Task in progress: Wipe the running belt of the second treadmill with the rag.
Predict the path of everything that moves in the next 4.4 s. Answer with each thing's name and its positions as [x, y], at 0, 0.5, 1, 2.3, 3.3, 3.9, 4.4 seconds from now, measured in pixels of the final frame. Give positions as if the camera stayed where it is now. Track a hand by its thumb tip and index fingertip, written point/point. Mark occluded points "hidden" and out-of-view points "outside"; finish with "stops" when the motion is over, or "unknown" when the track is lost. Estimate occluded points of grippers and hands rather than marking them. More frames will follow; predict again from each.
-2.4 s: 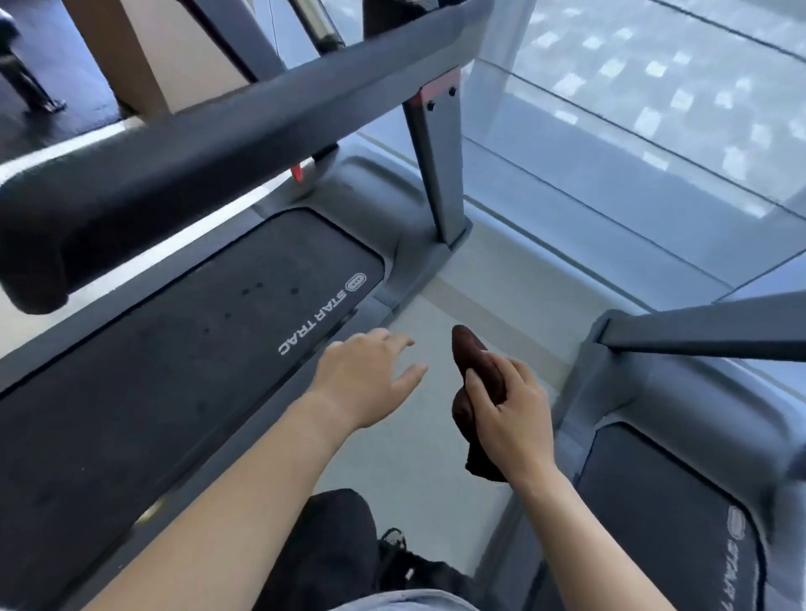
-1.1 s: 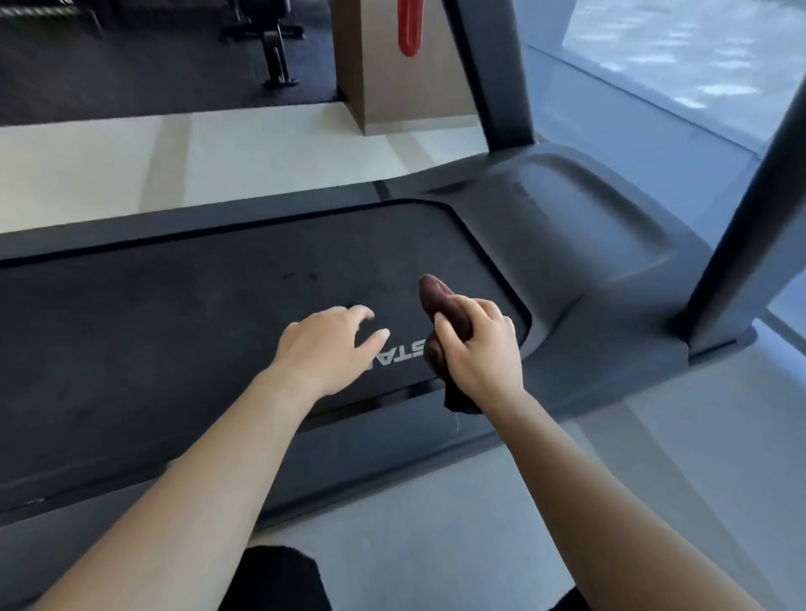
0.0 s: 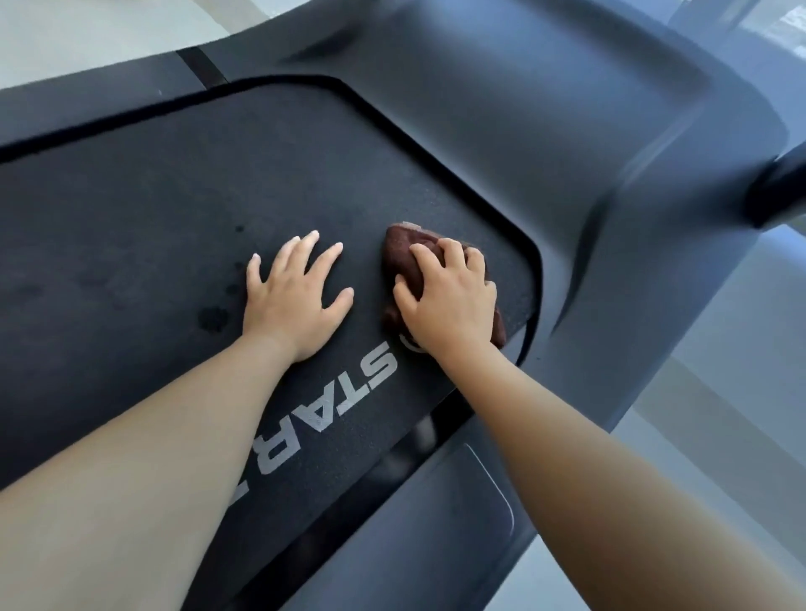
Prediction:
brown rag: [435, 280] [414, 213] [445, 268] [338, 144] [306, 134] [327, 171] [343, 236]
left hand: [347, 287]/[337, 241] [350, 288]/[338, 242] [333, 267]/[313, 227] [300, 215]/[278, 180] [291, 211]/[262, 179] [289, 214]/[262, 183] [217, 233]/[217, 196]
right hand: [400, 276]/[415, 251] [390, 211]/[395, 187] [416, 268]/[420, 240] [312, 139]/[314, 125] [277, 132]/[280, 119] [297, 177]/[297, 162] [308, 249]/[305, 223]

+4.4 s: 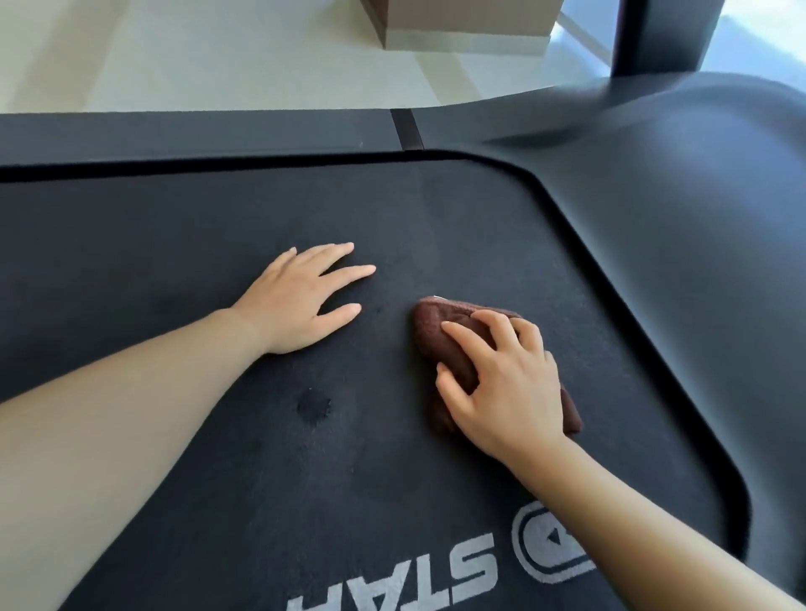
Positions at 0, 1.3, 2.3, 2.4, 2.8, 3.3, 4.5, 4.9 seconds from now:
brown rag: [485, 363] [422, 222] [452, 427] [444, 484] [428, 440] [391, 545] [344, 222] [345, 344]
left hand: [357, 304]/[372, 264] [354, 283]/[353, 232] [348, 368]/[340, 305] [347, 407]/[340, 337] [319, 456]/[321, 388] [279, 435]/[278, 371] [264, 277]/[266, 236] [249, 287]/[253, 251]
right hand: [442, 364]/[447, 327] [394, 210]/[405, 195] [404, 423]/[418, 382] [392, 485]/[409, 434] [379, 440]/[395, 394] [334, 553]/[351, 483] [306, 219]/[321, 201] [296, 334]/[321, 305]

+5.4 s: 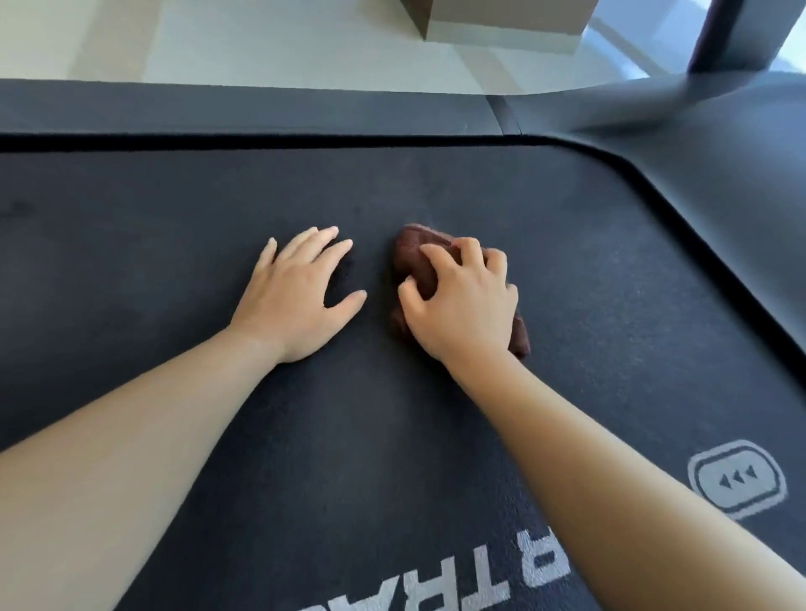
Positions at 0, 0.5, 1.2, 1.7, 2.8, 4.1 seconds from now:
brown rag: [450, 287] [407, 173] [423, 370] [365, 351] [327, 343] [262, 178]
left hand: [362, 290]/[349, 237] [361, 288]/[350, 235] [308, 306]/[307, 263] [248, 319]/[247, 270] [232, 284]/[232, 242] [165, 268]/[153, 222]
right hand: [411, 276]/[424, 257] [380, 161]/[390, 153] [377, 370]/[390, 335] [311, 343]/[330, 307] [278, 343]/[300, 305] [219, 173]/[243, 159]

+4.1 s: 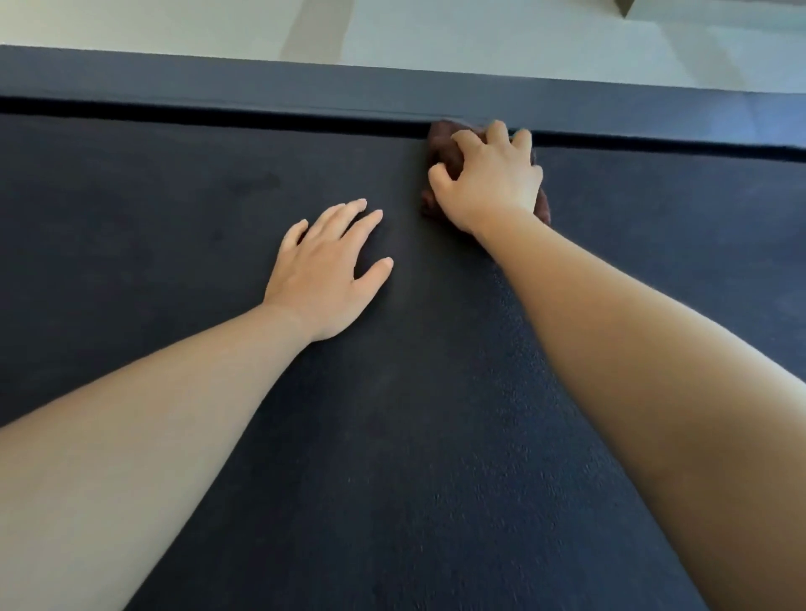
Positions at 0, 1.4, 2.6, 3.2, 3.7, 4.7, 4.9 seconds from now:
brown rag: [476, 174] [378, 277] [225, 575] [313, 229] [328, 158] outside outside
left hand: [385, 256]/[378, 208] [290, 266]/[290, 224] [185, 359]/[211, 307] [202, 261]/[223, 216] [197, 261]/[221, 216] [46, 395]/[79, 329] [18, 402]/[61, 341]
right hand: [440, 166]/[458, 151] [329, 261]/[359, 235] [162, 574]/[205, 486] [269, 215]/[304, 195] [286, 146]/[319, 133] outside outside

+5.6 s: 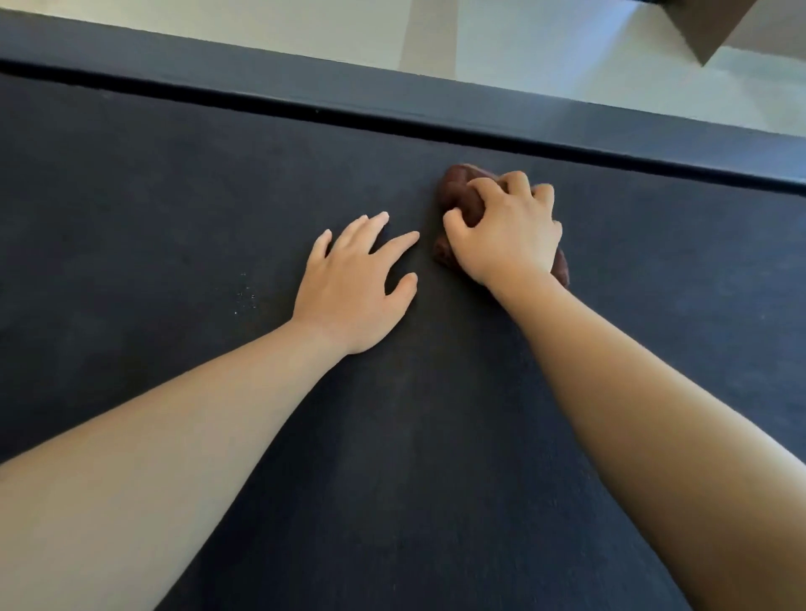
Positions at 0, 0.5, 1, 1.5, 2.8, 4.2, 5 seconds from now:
brown rag: [490, 224] [496, 192] [399, 399] [401, 287] [310, 369] [317, 154] [56, 452]
left hand: [411, 271]/[414, 229] [411, 269]/[415, 227] [296, 313]/[318, 269] [316, 254]/[325, 215] [194, 364]/[227, 305] [219, 236]/[224, 189] outside/[39, 303]
right hand: [457, 210]/[471, 194] [462, 184]/[474, 165] [351, 394]/[379, 346] [357, 270]/[379, 240] [256, 356]/[293, 320] [273, 146]/[298, 129] [8, 451]/[59, 387]

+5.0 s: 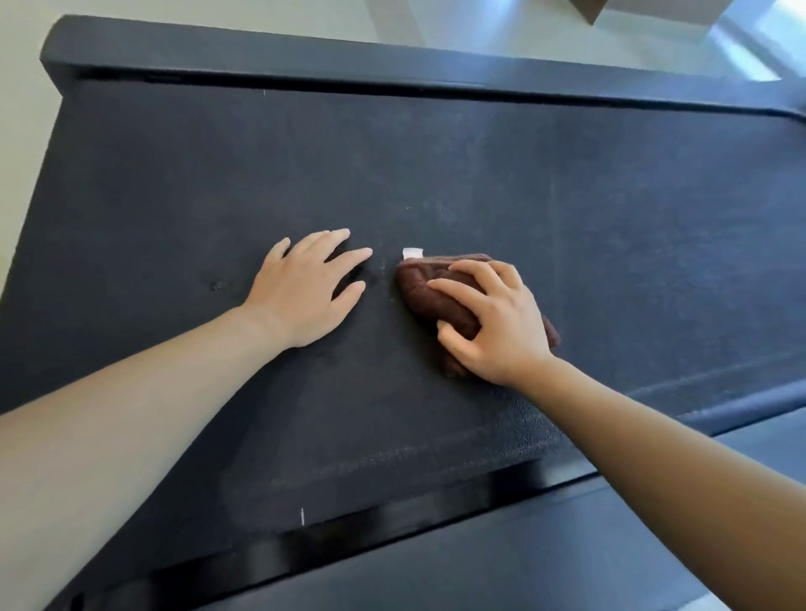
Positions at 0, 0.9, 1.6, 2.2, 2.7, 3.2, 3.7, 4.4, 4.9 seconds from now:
brown rag: [467, 311] [397, 124] [407, 210] [347, 257] [329, 125] [326, 157] [324, 313] [256, 138] [244, 117]
left hand: [357, 281]/[365, 247] [341, 197]/[334, 165] [328, 222]/[325, 190] [243, 267]/[251, 227] [240, 210]/[245, 174] [240, 208]/[246, 173] [198, 277]/[203, 235] [165, 206]/[151, 168] [166, 204]/[152, 166]
right hand: [439, 319]/[432, 285] [370, 116]/[372, 101] [373, 207]/[380, 186] [310, 258]/[307, 229] [294, 116]/[302, 101] [290, 152]/[299, 133] [280, 320]/[284, 286] [214, 131]/[224, 114] [206, 112]/[217, 96]

